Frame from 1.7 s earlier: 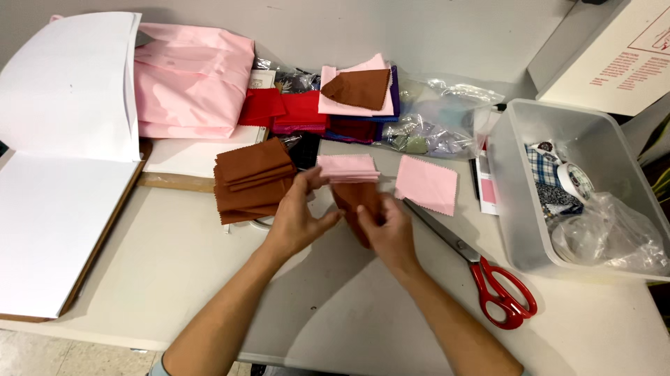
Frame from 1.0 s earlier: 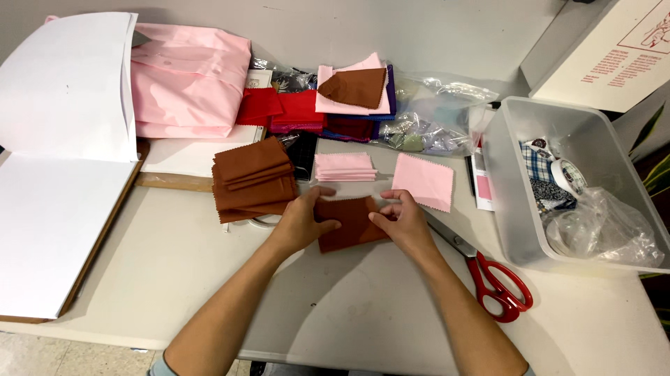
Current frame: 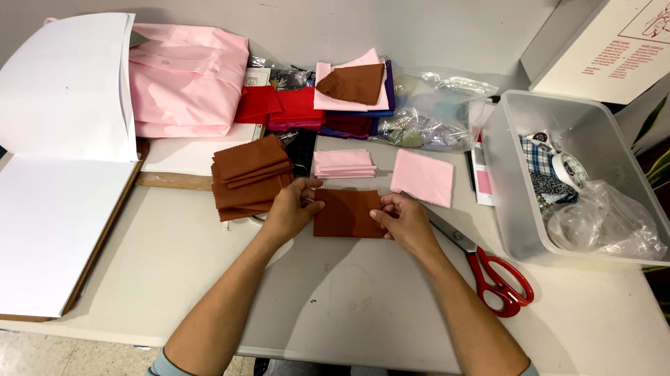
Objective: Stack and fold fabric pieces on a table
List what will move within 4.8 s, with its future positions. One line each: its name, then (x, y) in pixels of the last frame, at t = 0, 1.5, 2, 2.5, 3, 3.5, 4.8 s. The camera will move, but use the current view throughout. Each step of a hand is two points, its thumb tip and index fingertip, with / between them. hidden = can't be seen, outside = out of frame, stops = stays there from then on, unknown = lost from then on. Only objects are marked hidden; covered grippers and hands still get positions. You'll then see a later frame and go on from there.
brown fabric swatch: (348, 213) (330, 229) (341, 227) (347, 217) (359, 234) (349, 232) (351, 232)
red fabric swatch: (259, 101) (248, 104) (261, 107) (400, 166) (350, 208) (353, 200) (355, 202)
left hand: (320, 205)/(319, 185) (322, 217)/(326, 202) (326, 219)/(323, 202) (330, 219)/(335, 199) (336, 228)/(342, 199) (331, 220)/(345, 194) (340, 208)/(345, 190)
right hand: (373, 215)/(378, 204) (264, 118)/(256, 103) (273, 100)/(264, 89) (419, 180)/(427, 156) (369, 206)/(367, 186) (366, 209)/(372, 182) (370, 203)/(382, 175)

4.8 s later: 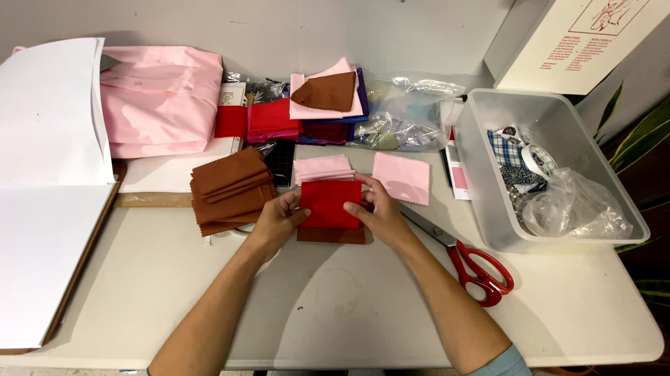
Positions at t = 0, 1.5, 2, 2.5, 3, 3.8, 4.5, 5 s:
brown fabric swatch: (331, 234) (330, 235) (329, 235) (328, 235) (330, 238) (318, 231) (319, 236) (316, 241)
red fabric swatch: (331, 204) (330, 206) (328, 205) (328, 205) (327, 209) (220, 162) (248, 139) (257, 140)
left hand: (319, 211)/(322, 193) (311, 202)/(317, 194) (314, 201)/(318, 190) (314, 202)/(318, 192) (314, 208)/(318, 197) (315, 229)/(315, 201) (312, 233)/(323, 218) (318, 229)/(321, 213)
right hand: (347, 204)/(358, 176) (352, 200)/(353, 211) (345, 212)/(358, 193) (347, 213)/(347, 202) (342, 213)/(342, 190) (232, 152)/(231, 131) (259, 144)/(252, 126) (240, 181)/(220, 164)

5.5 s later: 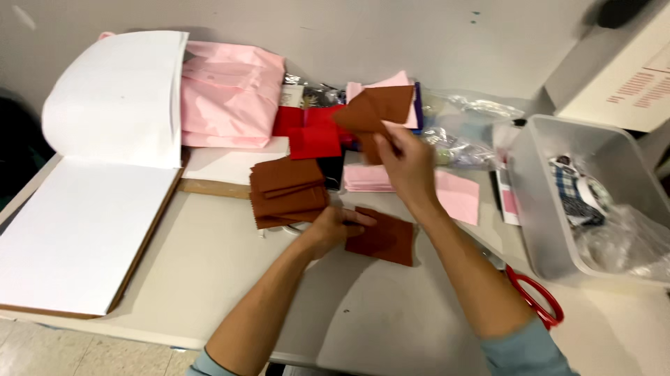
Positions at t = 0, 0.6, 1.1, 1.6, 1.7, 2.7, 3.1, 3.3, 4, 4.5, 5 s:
brown fabric swatch: (381, 236) (375, 250) (389, 245) (389, 242) (389, 242) (384, 234) (383, 236) (388, 235) (372, 254) (377, 246) (383, 231)
red fabric swatch: (314, 142) (314, 142) (314, 142) (314, 142) (314, 142) (314, 142) (314, 142) (314, 142) (314, 142) (315, 145) (389, 180)
brown fabric swatch: (363, 123) (387, 222) (391, 218) (390, 218) (390, 218) (383, 208) (381, 211) (392, 217) (284, 179) stops
left hand: (365, 229)/(376, 220) (369, 231)/(373, 215) (376, 220)/(382, 201) (374, 236)/(384, 201) (375, 235)/(385, 199) (374, 221)/(379, 180) (370, 226)/(374, 179) (371, 223)/(372, 194) (374, 244)/(381, 233) (377, 243)/(387, 226) (375, 239)/(384, 211)
right hand: (376, 139)/(378, 124) (394, 250)/(387, 247) (403, 236)/(410, 206) (397, 247)/(399, 211) (398, 245)/(402, 214) (402, 229)/(418, 197) (398, 227)/(406, 205) (414, 219)/(417, 215) (319, 145)/(328, 134) (329, 144)/(325, 134) (405, 190)/(410, 162)

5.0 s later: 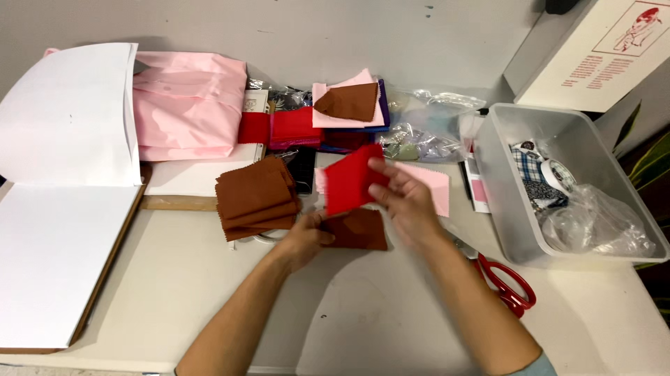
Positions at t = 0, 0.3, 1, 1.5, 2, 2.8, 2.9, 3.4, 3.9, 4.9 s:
brown fabric swatch: (355, 230) (350, 236) (348, 238) (353, 248) (353, 254) (358, 233) hidden hidden hidden hidden
red fabric swatch: (354, 180) (348, 208) (349, 208) (350, 221) (351, 229) (348, 192) stops
pink fabric swatch: (347, 175) (347, 175) (347, 175) (347, 175) (341, 171) (341, 222) (341, 221) (353, 215) stops
left hand: (347, 239)/(356, 210) (334, 238)/(352, 207) (338, 207)/(344, 202) (337, 218)/(338, 203) (338, 232)/(351, 216) (335, 208)/(337, 195) (334, 216)/(335, 194) (334, 221)/(336, 188) (335, 225)/(336, 191) (330, 213)/(327, 181)
right hand: (370, 188)/(374, 160) (358, 219)/(365, 193) (358, 217)/(366, 193) (371, 183)/(366, 168) (365, 175)/(359, 173) (363, 215)/(366, 201) (361, 215)/(373, 197) (367, 215)/(378, 200) (366, 219)/(384, 196) (372, 215)/(376, 190)

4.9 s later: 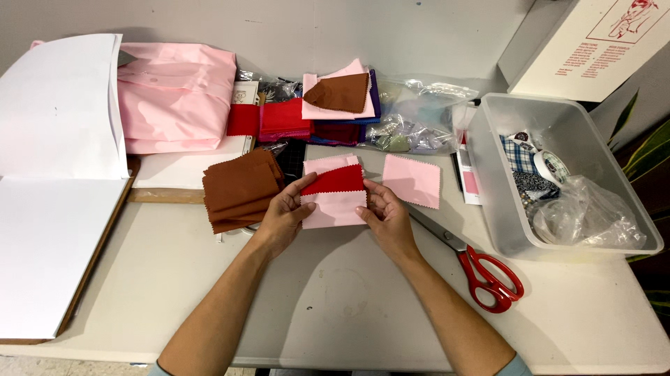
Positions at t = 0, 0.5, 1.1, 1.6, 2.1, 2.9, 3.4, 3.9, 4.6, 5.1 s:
red fabric swatch: (336, 181) (342, 189) (343, 195) (360, 190) (351, 185) (343, 218) (347, 221) (350, 223) (331, 207) (334, 210)
pink fabric swatch: (334, 209) (338, 216) (343, 222) (344, 217) (341, 222) (355, 190) (347, 194) (348, 196) (322, 179) (327, 181)
left hand: (315, 206)/(313, 173) (324, 214)/(323, 185) (325, 225)/(318, 192) (298, 181)/(302, 187) (327, 186)/(344, 197) (341, 208)/(345, 196) (344, 216)/(348, 197) (346, 211)/(347, 197) (312, 182)/(319, 184) (312, 187)/(320, 187)
right hand: (358, 208)/(363, 183) (354, 208)/(366, 203) (360, 210)/(368, 214) (366, 199)/(365, 192) (361, 199)/(355, 183) (373, 187)/(372, 168) (360, 193)/(371, 176) (360, 198)/(374, 177) (356, 221)/(378, 184) (355, 219)/(359, 209)

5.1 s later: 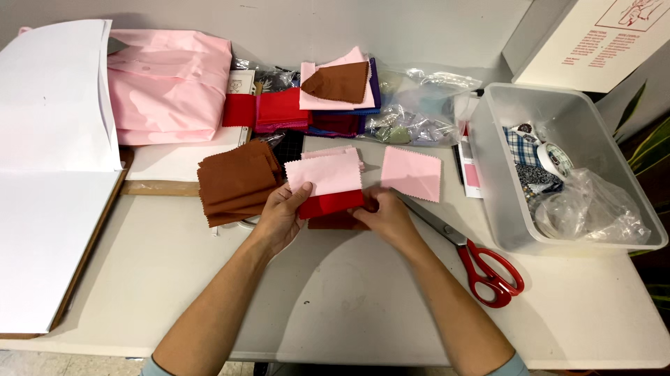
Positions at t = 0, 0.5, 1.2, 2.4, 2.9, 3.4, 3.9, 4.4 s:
brown fabric swatch: (335, 221) (335, 225) (338, 230) (339, 225) (338, 227) (337, 228) (329, 216) (321, 210)
red fabric swatch: (332, 204) (333, 205) (334, 210) (333, 207) (334, 209) (334, 211) (324, 198) (315, 193)
pink fabric swatch: (323, 174) (324, 177) (327, 181) (326, 181) (330, 182) (327, 182) (314, 173) (303, 168)
left hand: (309, 181)/(317, 181) (314, 177)/(315, 180) (316, 185)/(320, 181) (318, 184)/(319, 190) (325, 184)/(325, 191) (327, 194)/(335, 194) (313, 183)/(319, 184) (303, 178)/(310, 177)
right hand: (353, 213)/(357, 202) (345, 207)/(337, 199) (350, 203)/(335, 199) (355, 216)/(347, 186) (351, 196)/(351, 190) (349, 191)/(351, 183) (347, 134)/(337, 122) (350, 172)/(331, 178)

